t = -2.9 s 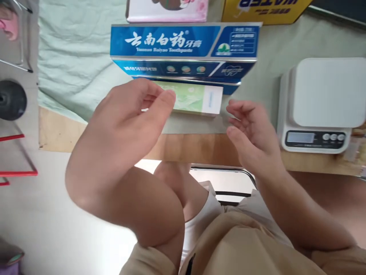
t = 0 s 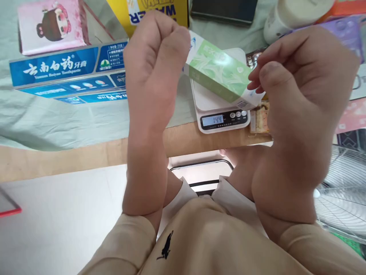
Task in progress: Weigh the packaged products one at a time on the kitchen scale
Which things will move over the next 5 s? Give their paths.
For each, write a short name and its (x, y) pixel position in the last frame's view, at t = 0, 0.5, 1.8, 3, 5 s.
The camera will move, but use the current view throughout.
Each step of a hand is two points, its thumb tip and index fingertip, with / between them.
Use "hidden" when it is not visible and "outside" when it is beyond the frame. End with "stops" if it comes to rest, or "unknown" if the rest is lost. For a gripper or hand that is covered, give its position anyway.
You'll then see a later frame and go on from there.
light green toothpaste box: (220, 70) (220, 70) (222, 71) (222, 69) outside
left hand: (177, 34)/(171, 55) (187, 39)/(176, 39) (198, 55)/(188, 48) (193, 71)/(185, 50) (358, 188)/(313, 126)
right hand: (264, 73)/(256, 76) (270, 68)/(261, 67) unknown

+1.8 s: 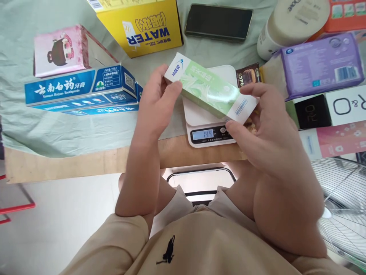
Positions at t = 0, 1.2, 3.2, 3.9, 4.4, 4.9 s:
light green toothpaste box: (211, 89) (211, 88) outside outside outside (341, 147)
left hand: (182, 78)/(177, 69) (181, 89)/(175, 70) (354, 225)/(308, 147) (338, 225)/(310, 149) (343, 222)/(306, 147) (261, 184)/(251, 174)

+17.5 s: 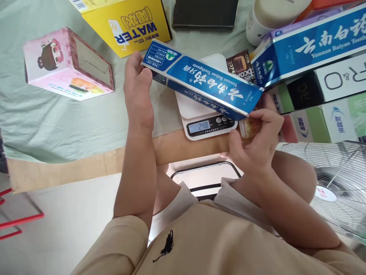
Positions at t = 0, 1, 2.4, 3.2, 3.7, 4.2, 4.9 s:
blue Yunnan Baiyao toothpaste box: (202, 80) outside outside stops
pink cartoon girl box: (62, 63) (62, 63) (62, 63) (79, 69) (65, 76) (113, 73) (211, 69)

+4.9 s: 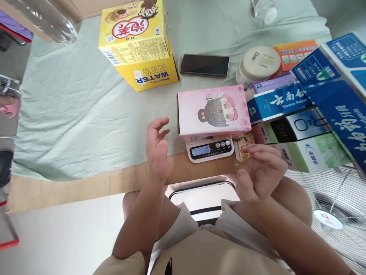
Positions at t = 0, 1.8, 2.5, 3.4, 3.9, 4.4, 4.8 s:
pink cartoon girl box: (213, 112) (208, 119) hidden (265, 23) stops
yellow cream puff snack box: (134, 31) (134, 31) (134, 31) (134, 31) (124, 30) (127, 53) (199, 133)
left hand: (161, 141)/(167, 121) (168, 196)/(171, 121) unknown
right hand: (239, 168)/(252, 154) (226, 180)/(258, 132) unknown

